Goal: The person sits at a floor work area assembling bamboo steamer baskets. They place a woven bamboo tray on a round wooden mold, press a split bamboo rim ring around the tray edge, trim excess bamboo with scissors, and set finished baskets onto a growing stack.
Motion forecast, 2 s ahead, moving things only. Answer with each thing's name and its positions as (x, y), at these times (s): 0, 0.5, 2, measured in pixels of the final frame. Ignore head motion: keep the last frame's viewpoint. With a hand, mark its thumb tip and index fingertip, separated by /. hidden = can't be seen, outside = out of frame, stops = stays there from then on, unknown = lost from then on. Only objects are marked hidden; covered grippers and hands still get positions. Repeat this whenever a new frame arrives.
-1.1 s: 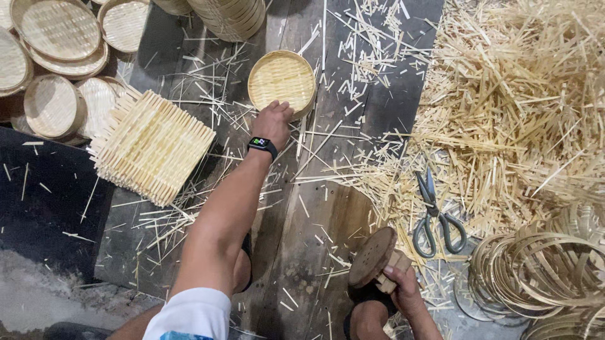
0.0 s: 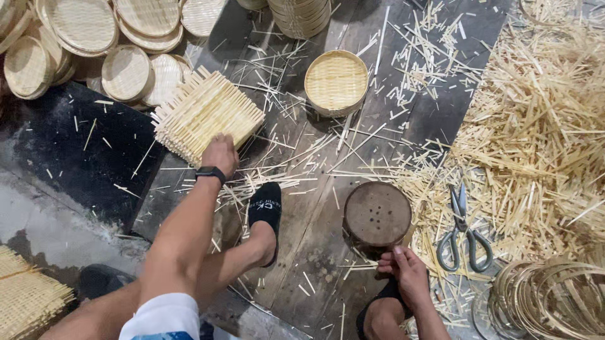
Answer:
square woven bamboo mat: (212, 118) (237, 130) (355, 217)
left hand: (234, 150)/(230, 141) (225, 145)/(227, 137) (318, 199)/(305, 181)
right hand: (399, 249)/(389, 253) (394, 243)/(386, 246) (566, 316)/(580, 325)

